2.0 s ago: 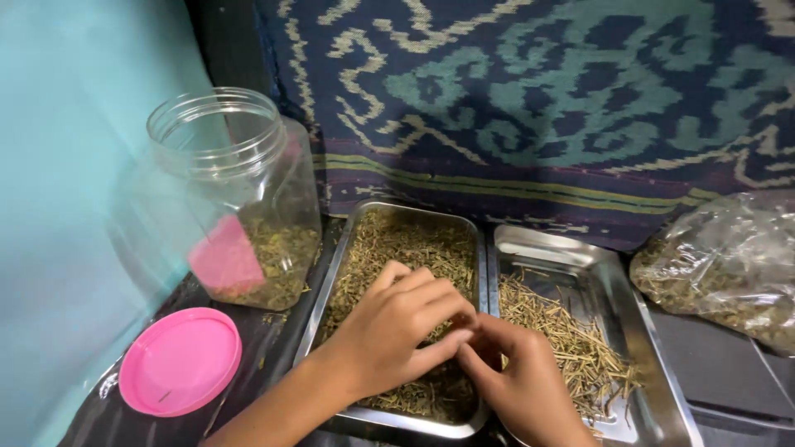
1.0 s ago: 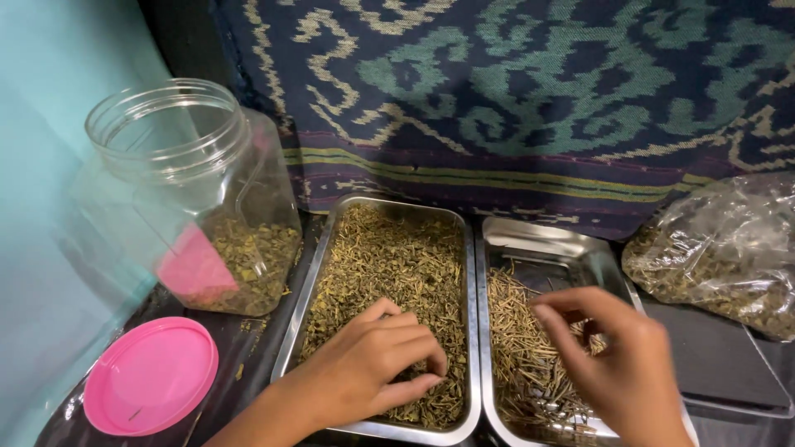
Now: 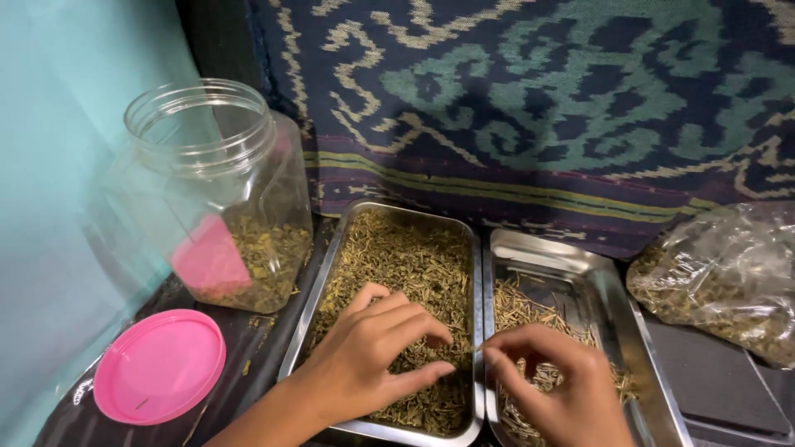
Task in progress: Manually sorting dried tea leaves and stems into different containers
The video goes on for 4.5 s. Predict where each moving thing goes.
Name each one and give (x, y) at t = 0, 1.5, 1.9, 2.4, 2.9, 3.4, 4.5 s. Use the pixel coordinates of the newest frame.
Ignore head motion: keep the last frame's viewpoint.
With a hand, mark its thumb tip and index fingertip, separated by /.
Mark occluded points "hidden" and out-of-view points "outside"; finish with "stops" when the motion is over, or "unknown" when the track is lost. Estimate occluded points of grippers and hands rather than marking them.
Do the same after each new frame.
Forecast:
left hand: (454, 373)/(449, 342) (435, 356)/(433, 347) (408, 328)/(405, 322) (410, 352)/(405, 329) (418, 347)/(415, 340) (417, 353)/(424, 337) (155, 71)/(163, 66)
right hand: (487, 357)/(480, 351) (497, 341)/(491, 343) (580, 322)/(581, 315) (471, 358)/(469, 350) (459, 366)/(454, 356) (453, 368)/(449, 360) (450, 372)/(449, 363)

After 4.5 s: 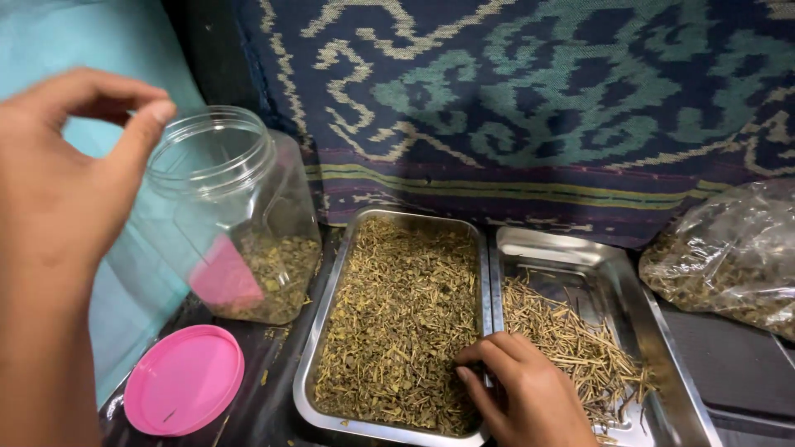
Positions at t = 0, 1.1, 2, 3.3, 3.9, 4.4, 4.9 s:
left hand: (160, 107)/(166, 101) (423, 296)/(440, 286) (418, 355)/(412, 343) (423, 342)/(421, 332) (419, 320)/(413, 313) (414, 309)/(413, 300) (403, 286)/(404, 274)
right hand: (461, 372)/(459, 363) (460, 374)/(458, 367) (458, 369)/(458, 365) (465, 358)/(463, 340) (456, 329)/(448, 317) (535, 304)/(530, 294) (445, 381)/(413, 320)

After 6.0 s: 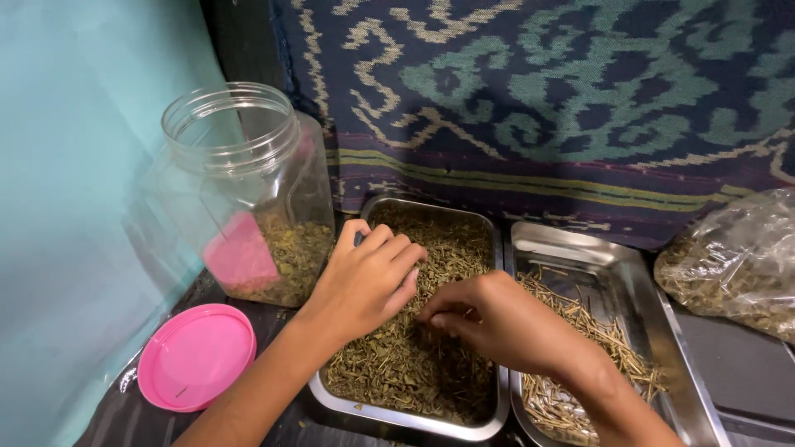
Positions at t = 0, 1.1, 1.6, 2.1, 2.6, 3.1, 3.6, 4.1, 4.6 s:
left hand: (414, 270)/(418, 259) (419, 277)/(417, 270) (423, 281)/(425, 271) (442, 311)/(441, 299) (469, 335)/(467, 326) (442, 311)/(452, 326) (439, 350)/(420, 327) (446, 332)/(441, 324) (458, 321)/(462, 309)
right hand: (435, 327)/(421, 326) (468, 321)/(453, 305) (473, 344)/(472, 340) (456, 362)/(465, 345) (468, 350)/(473, 351) (471, 350)/(465, 335) (553, 312)/(543, 291) (481, 338)/(477, 320) (491, 335)/(487, 326)

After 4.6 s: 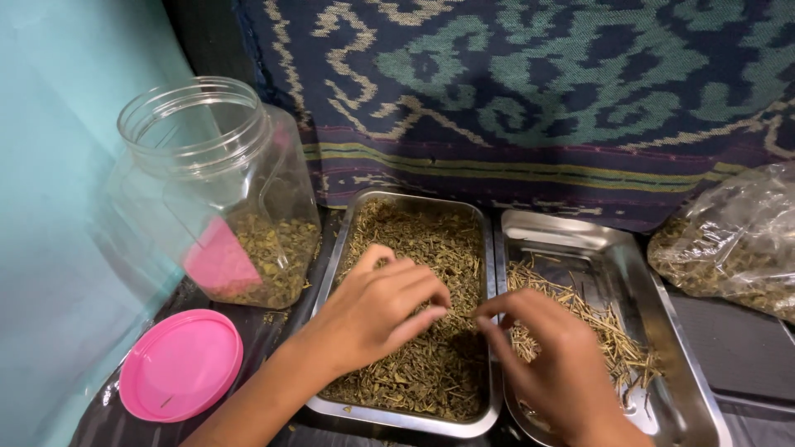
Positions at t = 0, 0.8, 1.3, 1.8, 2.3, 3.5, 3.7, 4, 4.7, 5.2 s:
left hand: (446, 315)/(450, 302) (432, 331)/(436, 314) (434, 319)/(428, 305) (440, 314)/(431, 295) (446, 322)/(436, 307) (446, 322)/(440, 310) (453, 322)/(451, 300) (406, 263)/(410, 257) (373, 323)/(379, 319) (381, 325)/(382, 322)
right hand: (481, 328)/(477, 318) (493, 320)/(487, 310) (448, 328)/(454, 316) (456, 316)/(454, 310) (455, 327)/(453, 321) (467, 333)/(467, 311) (468, 329)/(467, 320) (543, 287)/(541, 282) (498, 314)/(497, 304) (491, 319)/(488, 308)

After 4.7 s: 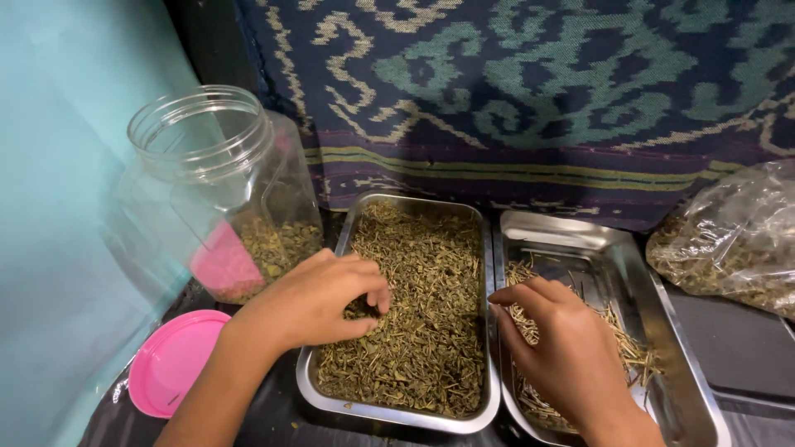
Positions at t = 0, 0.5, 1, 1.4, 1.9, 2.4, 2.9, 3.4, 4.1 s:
dried tea leaf piece: hidden hidden hidden hidden (448, 330) (450, 318) (461, 320) (449, 312) hidden
left hand: (373, 324)/(379, 319) (381, 325)/(383, 322) (365, 356)/(366, 349) (383, 339)/(386, 334) (444, 334)/(450, 328) (441, 316)/(443, 314) (456, 326)/(463, 315) (445, 312)/(445, 308) (188, 117)/(197, 127)
right hand: (496, 314)/(495, 304) (489, 319)/(486, 308) (485, 319)/(483, 309) (479, 325)/(477, 315) (452, 341)/(449, 324) (462, 333)/(457, 325) (468, 328)/(467, 313) (460, 332)/(452, 314) (460, 335)/(454, 323)

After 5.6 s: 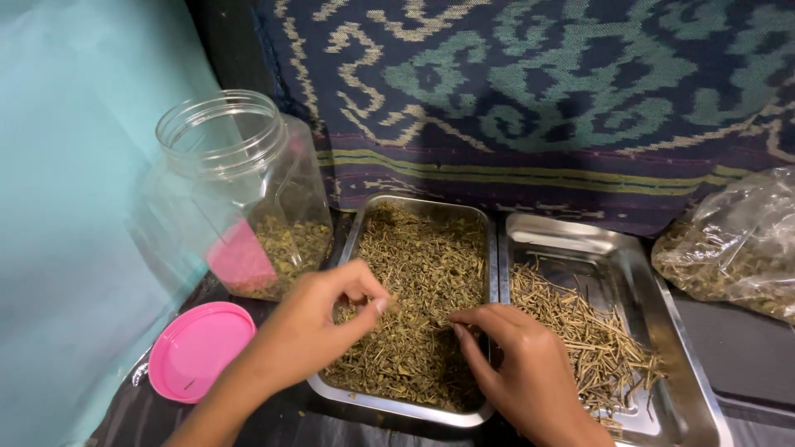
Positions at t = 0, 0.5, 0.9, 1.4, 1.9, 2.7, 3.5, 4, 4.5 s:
dried tea leaf piece: (393, 304) (219, 73) hidden hidden hidden hidden hidden hidden hidden
dried tea leaf piece: hidden hidden hidden hidden hidden (443, 330) (452, 311) (357, 189) hidden
left hand: (385, 310)/(387, 312) (191, 68)/(203, 75) (228, 117)/(233, 116) (347, 326)/(348, 299) (339, 308)/(345, 308) (440, 337)/(439, 327) (450, 323)/(451, 310) (347, 188)/(348, 182) (214, 100)/(221, 106)
right hand: (455, 332)/(449, 321) (455, 337)/(448, 325) (451, 339)/(445, 328) (450, 339)/(444, 329) (449, 339)/(443, 329) (440, 342)/(435, 319) (460, 331)/(455, 321) (445, 338)/(441, 322) (441, 344)/(435, 331)

